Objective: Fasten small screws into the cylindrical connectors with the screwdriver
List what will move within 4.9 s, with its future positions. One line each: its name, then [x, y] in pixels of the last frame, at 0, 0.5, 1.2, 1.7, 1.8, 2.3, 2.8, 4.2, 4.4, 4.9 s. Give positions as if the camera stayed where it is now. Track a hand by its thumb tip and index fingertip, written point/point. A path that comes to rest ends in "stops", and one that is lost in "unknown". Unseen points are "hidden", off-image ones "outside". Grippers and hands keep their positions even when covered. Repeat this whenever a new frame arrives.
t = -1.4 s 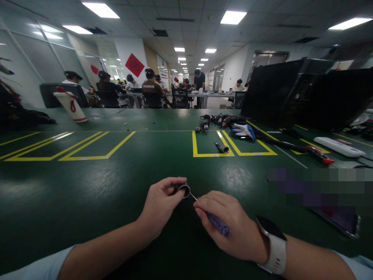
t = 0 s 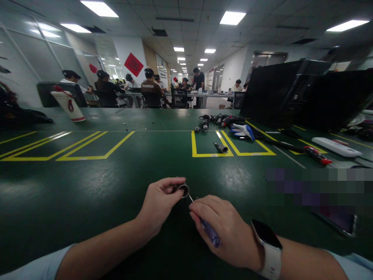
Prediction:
purple-handled screwdriver: [205, 223] [218, 205] [216, 185] [219, 191] [215, 195] [212, 205] [220, 190] [212, 198] [210, 203] [206, 222]
left hand: [188, 190]/[186, 180] [186, 189]/[185, 180] [184, 187]/[183, 176] [185, 187]/[186, 177] [186, 187]/[187, 178] [186, 189]/[188, 181] [182, 185]/[183, 176] [186, 189]/[187, 177] stops
right hand: [196, 218]/[188, 215] [205, 201]/[199, 207] [205, 180]/[206, 194] [207, 188]/[201, 194] [204, 193]/[197, 199] [200, 205]/[193, 207] [206, 189]/[201, 198] [201, 197]/[194, 201] [199, 203]/[191, 204] [195, 219]/[187, 217]

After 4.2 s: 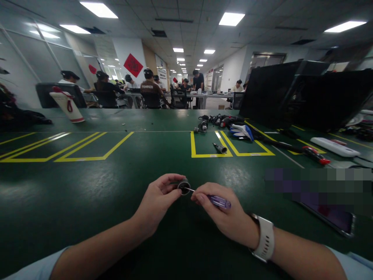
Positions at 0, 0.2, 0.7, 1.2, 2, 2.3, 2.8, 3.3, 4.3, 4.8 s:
cylindrical metal connector: [184, 187] [184, 188] [182, 190] [169, 163] [170, 146] [167, 148] [169, 150] [170, 151] [173, 154] [174, 154]
purple-handled screwdriver: [210, 198] [208, 203] [204, 223] [207, 190] [185, 148] [184, 149] [179, 157] [181, 153] [185, 153] [185, 155]
left hand: [185, 190]/[185, 178] [185, 190]/[185, 179] [183, 190]/[186, 186] [170, 163]/[170, 159] [176, 150]/[171, 144] [176, 150]/[171, 146] [173, 153]/[171, 153] [177, 153]/[174, 154] [177, 156]/[175, 157] [180, 156]/[177, 157]
right hand: [199, 198]/[192, 202] [196, 203]/[189, 205] [192, 220]/[184, 218] [197, 189]/[190, 190] [187, 143]/[186, 146] [185, 145]/[184, 148] [172, 157]/[170, 158] [183, 150]/[179, 154] [181, 153]/[179, 157] [187, 150]/[184, 153]

